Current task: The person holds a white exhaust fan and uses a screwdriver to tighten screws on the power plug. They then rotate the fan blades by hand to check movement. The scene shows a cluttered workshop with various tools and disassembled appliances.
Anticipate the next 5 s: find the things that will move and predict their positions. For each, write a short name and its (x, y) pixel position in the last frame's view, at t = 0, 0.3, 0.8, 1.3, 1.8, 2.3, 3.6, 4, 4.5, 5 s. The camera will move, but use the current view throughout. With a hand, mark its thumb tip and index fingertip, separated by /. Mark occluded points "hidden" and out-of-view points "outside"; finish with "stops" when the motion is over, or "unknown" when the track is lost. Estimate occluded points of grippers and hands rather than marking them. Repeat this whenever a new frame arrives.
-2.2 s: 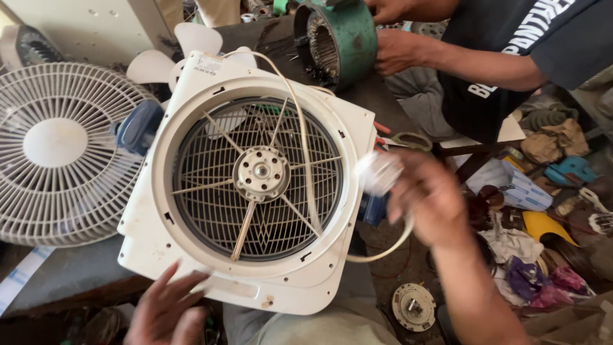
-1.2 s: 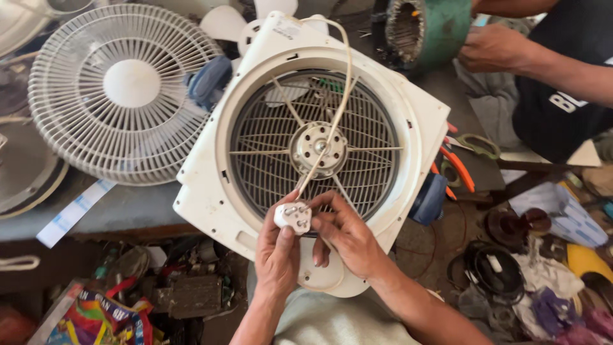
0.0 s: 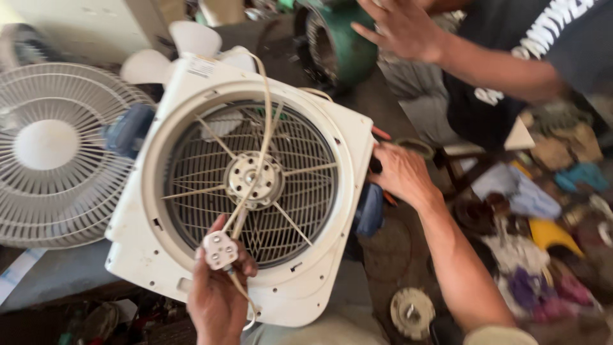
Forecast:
white three-pin power plug: (220, 250) (223, 243) (224, 239) (238, 239) (238, 233) (241, 234) (247, 235) (253, 236) (250, 232) (242, 231)
green screwdriver with yellow-sleeved shaft: hidden hidden (398, 157) (413, 156) (320, 217) (378, 186) (397, 150) stops
long green-handled screwdriver with bare steel shaft: hidden hidden hidden hidden hidden hidden hidden hidden (298, 79) (392, 41)
left hand: (197, 251)/(221, 222) (203, 245)/(223, 218) (202, 242)/(223, 213) (218, 236)/(237, 212) (218, 231)/(236, 207) (221, 230)/(244, 207) (230, 229)/(247, 209) (235, 228)/(254, 210) (232, 224)/(251, 204) (225, 226)/(246, 205)
right hand: (365, 176)/(371, 157) (359, 178)/(368, 157) (396, 168)/(397, 153) (428, 185)/(451, 157) (316, 228)/(338, 199) (381, 194)/(402, 174) (290, 53)/(280, 78) (275, 98)/(276, 98) (297, 85)/(300, 78) (438, 46)/(441, 31)

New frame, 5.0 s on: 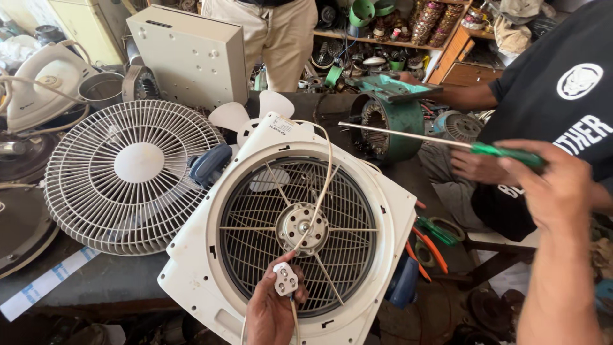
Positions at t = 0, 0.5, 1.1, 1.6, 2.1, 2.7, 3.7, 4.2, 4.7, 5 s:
long green-handled screwdriver with bare steel shaft: (455, 144) (474, 228) (444, 254) (443, 255) (443, 260) (417, 276) (352, 271) (350, 271) (349, 267) (350, 275)
right hand: (497, 157)/(501, 145) (426, 152)/(424, 149) (429, 154)/(427, 151) (471, 233)/(466, 231) (490, 289)/(481, 285) (460, 312)/(445, 307) (360, 273)/(355, 242) (350, 261)/(385, 196) (349, 263)/(393, 200) (350, 281)/(368, 218)

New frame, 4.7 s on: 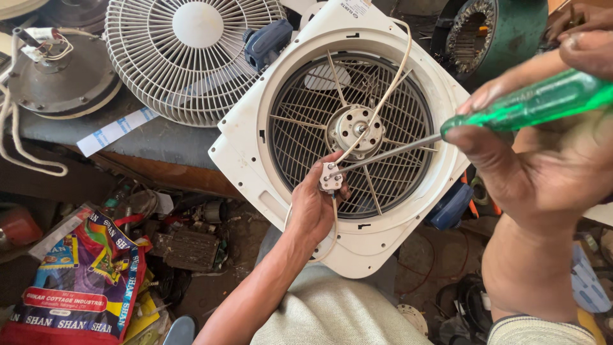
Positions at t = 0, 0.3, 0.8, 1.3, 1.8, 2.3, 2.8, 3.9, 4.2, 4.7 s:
long green-handled screwdriver with bare steel shaft: (455, 132) (454, 141) (457, 143) (454, 136) (452, 143) (458, 129) (456, 131) (453, 118) (452, 111) (445, 101)
right hand: (456, 129)/(565, 40) (451, 148)/(510, 68) (461, 149)/(486, 96) (461, 139)/(501, 90) (471, 145)/(483, 95) (468, 126)/(505, 53) (485, 122)/(509, 69) (479, 117)/(489, 61) (451, 94)/(473, 57) (469, 94)/(466, 55)

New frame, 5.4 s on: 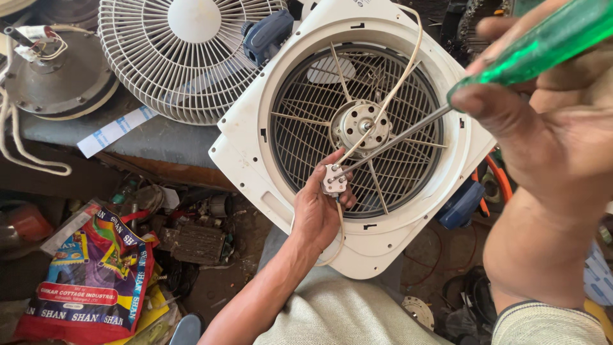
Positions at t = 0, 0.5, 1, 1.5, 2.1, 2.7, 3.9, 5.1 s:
long green-handled screwdriver with bare steel shaft: (460, 98) (458, 103) (474, 106) (515, 135) (524, 155) outside (536, 171) (536, 171)
right hand: (471, 88)/(473, 56) (470, 81)/(469, 57) (527, 104)/(511, 69) (551, 127)/(570, 96) (555, 139)/(561, 107) outside (350, 184)/(348, 168) (350, 179)/(352, 169)

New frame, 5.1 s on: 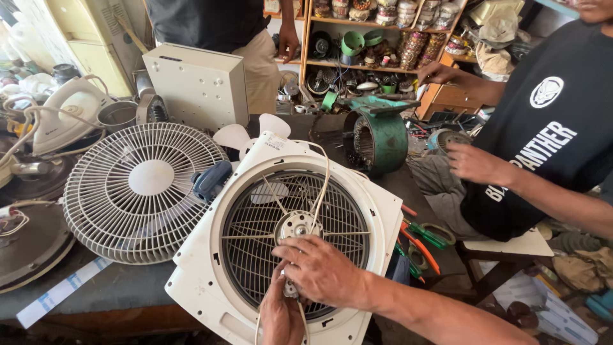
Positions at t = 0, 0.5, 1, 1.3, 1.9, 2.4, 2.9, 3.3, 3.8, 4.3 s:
left hand: (277, 278)/(288, 261) (282, 277)/(288, 260) (281, 283)/(290, 263) (282, 283)/(290, 263) (279, 283)/(284, 259) (277, 283)/(287, 264) (269, 276)/(287, 274) (265, 278)/(282, 268) (266, 273)/(287, 263) (258, 274)/(273, 251)
right hand: (291, 280)/(292, 270) (296, 276)/(295, 266) (315, 271)/(311, 261) (380, 237)/(383, 235) (422, 214)/(422, 208) (414, 208)/(409, 206) (283, 293)/(277, 272) (282, 288)/(278, 276) (285, 287)/(282, 274) (290, 283)/(288, 272)

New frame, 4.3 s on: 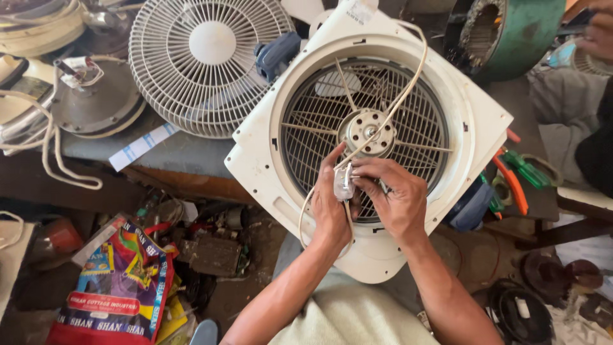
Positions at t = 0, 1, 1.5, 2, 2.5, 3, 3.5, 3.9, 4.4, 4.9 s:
white three-pin power plug: (344, 183) (368, 184) (366, 186) (349, 186) (347, 185) (347, 186) (355, 182) stops
left hand: (324, 164)/(341, 146) (326, 172)/(339, 148) (324, 174)/(338, 149) (326, 171)/(340, 147) (325, 172)/(338, 147) (334, 170)/(346, 149) (340, 166)/(361, 159) (336, 168)/(355, 157) (334, 167)/(354, 158) (335, 168)/(353, 152)
right hand: (356, 180)/(357, 169) (384, 186)/(385, 181) (381, 188)/(380, 178) (365, 192)/(360, 179) (353, 193)/(349, 178) (351, 188)/(350, 173) (360, 214)/(368, 203) (359, 203)/(366, 191) (357, 203)/(362, 194) (361, 203)/(368, 188)

